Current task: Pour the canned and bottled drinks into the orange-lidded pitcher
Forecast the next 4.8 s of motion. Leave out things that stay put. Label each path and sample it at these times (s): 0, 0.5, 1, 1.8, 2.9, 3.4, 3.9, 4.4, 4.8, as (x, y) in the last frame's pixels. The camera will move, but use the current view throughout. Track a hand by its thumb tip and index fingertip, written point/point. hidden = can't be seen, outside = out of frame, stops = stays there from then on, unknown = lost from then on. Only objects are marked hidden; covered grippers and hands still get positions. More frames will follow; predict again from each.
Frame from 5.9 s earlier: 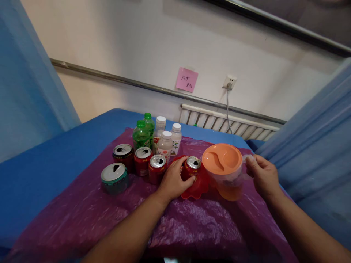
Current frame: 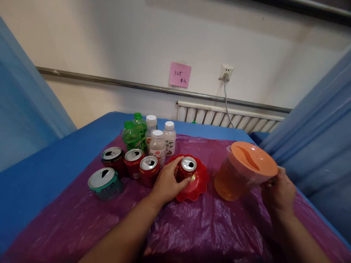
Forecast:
clear pitcher with orange lid: hidden hidden (242, 172) (242, 171) (241, 171) (241, 169) (229, 173) stops

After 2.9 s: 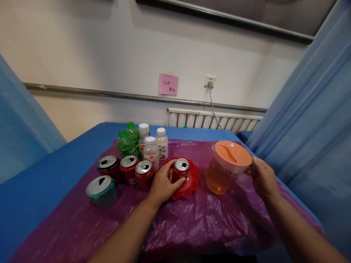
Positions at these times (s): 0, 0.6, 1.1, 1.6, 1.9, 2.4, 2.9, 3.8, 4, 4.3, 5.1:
clear pitcher with orange lid: (227, 167) (226, 165) (215, 169) (213, 169) (213, 171) (212, 171) stops
right hand: (253, 157)/(248, 166) (251, 149)/(248, 158) (228, 147)/(237, 157) (221, 148)/(237, 158) (219, 149)/(239, 157) (217, 150)/(237, 158) (216, 150)/(237, 158) (216, 149)/(235, 158) (215, 149)/(234, 158) (215, 150)/(232, 157) (214, 149)/(230, 156)

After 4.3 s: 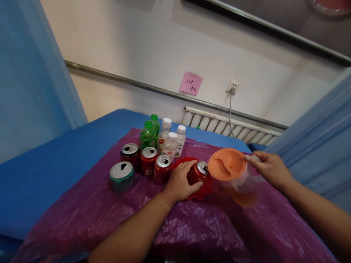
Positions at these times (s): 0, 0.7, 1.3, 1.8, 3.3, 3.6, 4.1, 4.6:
red drink can: (199, 172) (198, 172) (198, 171) (197, 169) (197, 166) (196, 166) (196, 159) (197, 159)
left hand: (199, 183)/(199, 162) (199, 183)/(198, 162) (199, 182)/(197, 161) (198, 179)/(195, 160) (198, 173)/(192, 158) (197, 173)/(191, 157) (199, 165)/(192, 149) (200, 165)/(195, 151)
right hand: (243, 156)/(257, 167) (242, 155)/(254, 166) (241, 154)/(255, 165) (245, 150)/(254, 165) (269, 164)/(260, 173) (272, 170)/(263, 173) (263, 192)/(263, 189) (257, 197)/(255, 196)

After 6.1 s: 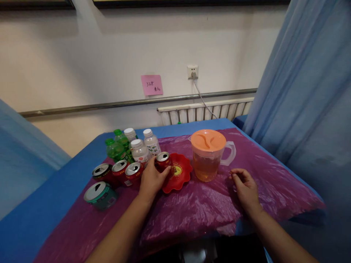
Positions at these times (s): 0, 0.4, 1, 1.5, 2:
red drink can: (164, 162) (165, 163) (162, 161) (155, 160) (167, 170)
left hand: (169, 166)/(160, 156) (170, 167)/(161, 157) (167, 165)/(159, 154) (161, 166)/(153, 154) (171, 177)/(160, 160)
right hand: (233, 173)/(233, 173) (232, 173)/(232, 173) (231, 174)/(232, 173) (237, 172)/(239, 171) (220, 181)/(220, 172)

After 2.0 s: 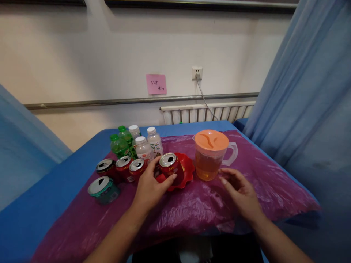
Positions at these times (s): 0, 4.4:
red drink can: (171, 167) (227, 131)
teal drink can: (104, 190) (156, 173)
left hand: (175, 174)/(164, 157) (160, 180)/(151, 163)

